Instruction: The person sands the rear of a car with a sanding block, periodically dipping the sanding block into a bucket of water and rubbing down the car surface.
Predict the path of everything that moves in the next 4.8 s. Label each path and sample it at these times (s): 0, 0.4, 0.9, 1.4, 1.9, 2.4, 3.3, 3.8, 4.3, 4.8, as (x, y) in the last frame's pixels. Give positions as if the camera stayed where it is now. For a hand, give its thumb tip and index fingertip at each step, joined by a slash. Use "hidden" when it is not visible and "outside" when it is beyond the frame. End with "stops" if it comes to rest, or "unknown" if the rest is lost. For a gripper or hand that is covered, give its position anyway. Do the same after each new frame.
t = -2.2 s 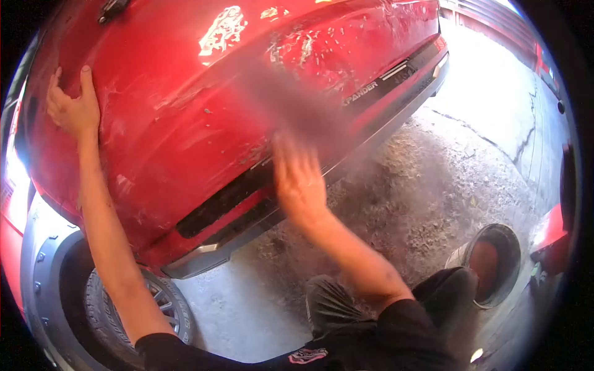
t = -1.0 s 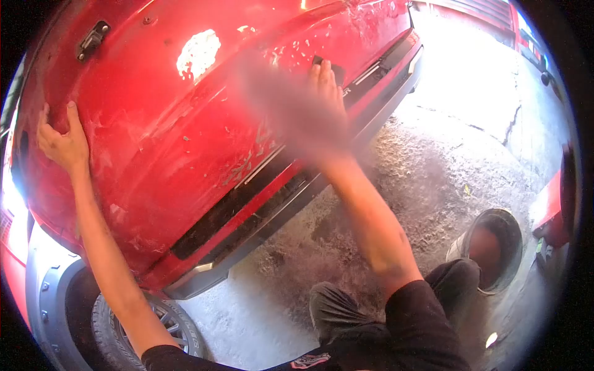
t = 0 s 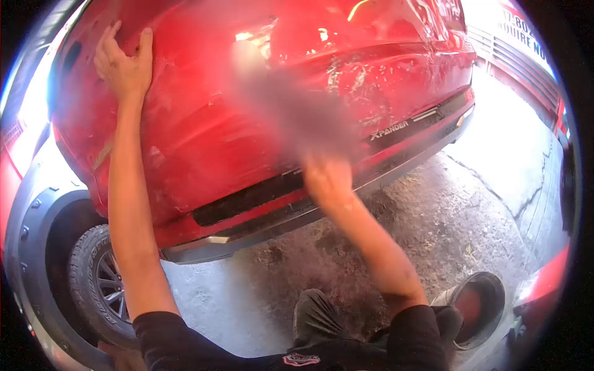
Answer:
left hand: (151, 27)/(119, 21) (138, 35)/(112, 26) (146, 30)/(119, 24) (146, 30)/(121, 23) (145, 28)/(118, 21) (145, 31)/(119, 24) (138, 29)/(116, 23) (428, 243)/(448, 205) (471, 293)/(485, 288) (443, 321)/(441, 319)
right hand: (308, 147)/(303, 115) (269, 166)/(257, 132) (331, 155)/(339, 125) (376, 139)/(393, 123) (353, 149)/(371, 131) (390, 134)/(404, 120) (463, 140)/(458, 123) (487, 279)/(486, 272) (501, 276)/(501, 275) (499, 273)/(498, 276)

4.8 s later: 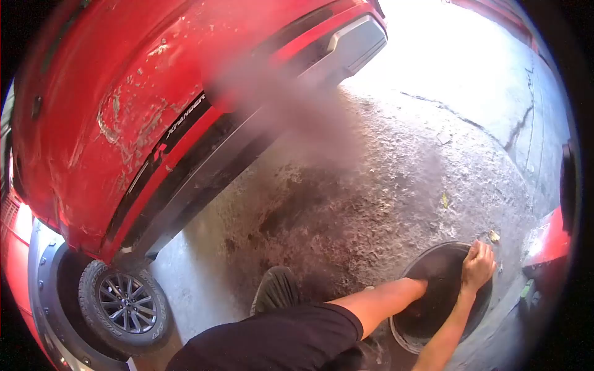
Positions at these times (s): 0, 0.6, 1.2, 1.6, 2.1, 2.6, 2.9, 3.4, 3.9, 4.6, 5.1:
black sanding block: hidden hidden hidden hidden hidden hidden (179, 96) (167, 114) (156, 132) (153, 137) (142, 156)
left hand: (423, 297)/(422, 293) (325, 152)/(343, 140) (148, 160)/(152, 127) (140, 168)/(144, 136) (160, 153)/(165, 122) (163, 148)/(168, 116) (174, 137)/(186, 106) (175, 145)/(183, 115) (165, 161)/(168, 132) (160, 165)/(167, 140) (153, 181)/(152, 157)
right hand: (477, 242)/(479, 245) (475, 237)/(480, 235) (468, 227)/(474, 223) (467, 229)/(473, 225) (466, 226)/(472, 222) (468, 230)/(475, 226) (465, 231)/(470, 228) (466, 232)/(471, 230) (467, 230)/(472, 227) stops

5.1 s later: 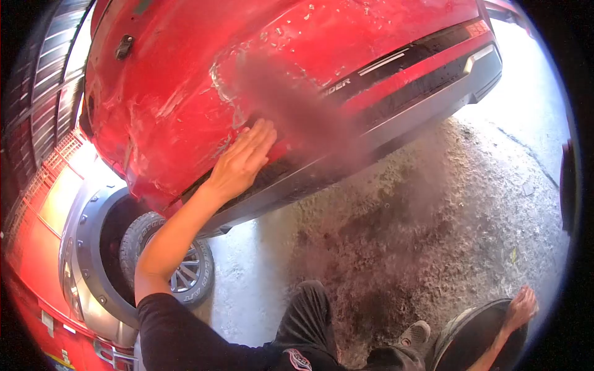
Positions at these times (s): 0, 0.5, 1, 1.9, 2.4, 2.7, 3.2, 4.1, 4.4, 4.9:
black sanding block: (259, 125) (274, 103) (292, 79) (263, 82) (216, 100) (226, 99) (241, 97) (234, 99) (232, 99) (224, 104)
left hand: (265, 156)/(273, 129) (276, 147)/(284, 119) (299, 118)/(306, 90) (271, 119)/(277, 87) (238, 122)/(236, 92) (262, 99)/(268, 68) (256, 124)/(263, 93) (262, 121)/(271, 91) (245, 130)/(246, 101) (241, 132)/(246, 105)
right hand: (525, 290)/(529, 288) (525, 288)/(529, 285) (526, 289)/(530, 287) (524, 291)/(530, 285) (521, 290)/(521, 298) (522, 290)/(523, 295) (519, 294)/(520, 296) (520, 292)/(522, 294) stops

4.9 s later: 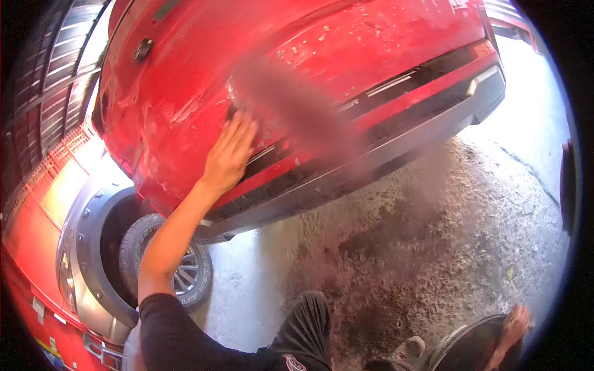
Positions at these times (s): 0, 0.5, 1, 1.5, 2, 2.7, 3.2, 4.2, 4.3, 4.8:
black sanding block: (239, 116) (225, 129) (210, 129) (223, 104) (264, 127) hidden hidden hidden hidden hidden
left hand: (253, 144)/(259, 118) (241, 161)/(239, 131) (212, 147)/(209, 131) (229, 118)/(217, 107) (275, 130)/(274, 109) (293, 106)/(297, 100) (289, 111)/(291, 104) (306, 104)/(308, 97) (305, 106)/(306, 100) (300, 110)/(300, 104)

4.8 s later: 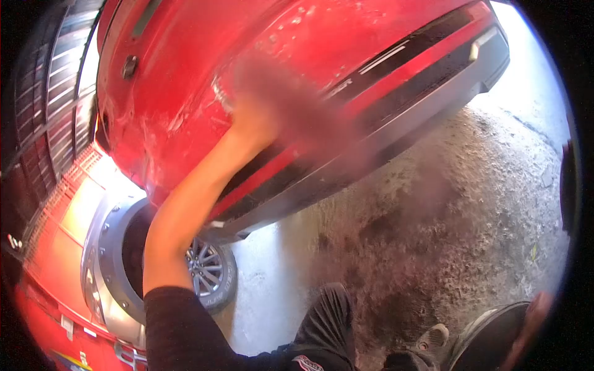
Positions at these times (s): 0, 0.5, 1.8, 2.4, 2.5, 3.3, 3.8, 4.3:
left hand: (290, 100)/(288, 93) (291, 99)/(289, 93) (296, 89)/(300, 80) (265, 120)/(267, 113) (275, 108)/(275, 99) (291, 115)/(296, 106) (308, 105)/(313, 95) (282, 120)/(285, 113)

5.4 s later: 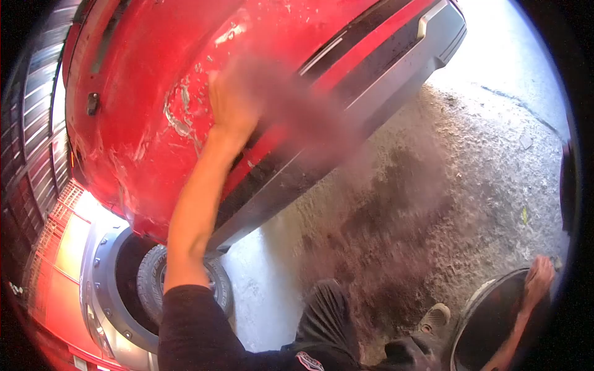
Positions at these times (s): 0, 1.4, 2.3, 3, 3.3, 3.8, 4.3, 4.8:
black sanding block: hidden hidden (482, 264) (521, 244) (524, 253) (539, 261) hidden hidden
left hand: (268, 73)/(260, 70) (276, 98)/(267, 94) (492, 234)/(496, 233) unknown
right hand: (538, 263)/(543, 260) (538, 261)/(541, 259) (484, 279)/(506, 247) (512, 262)/(519, 257) (523, 264)/(537, 247) (536, 272)/(552, 251) (515, 313)/(527, 299) (491, 324)/(497, 314)

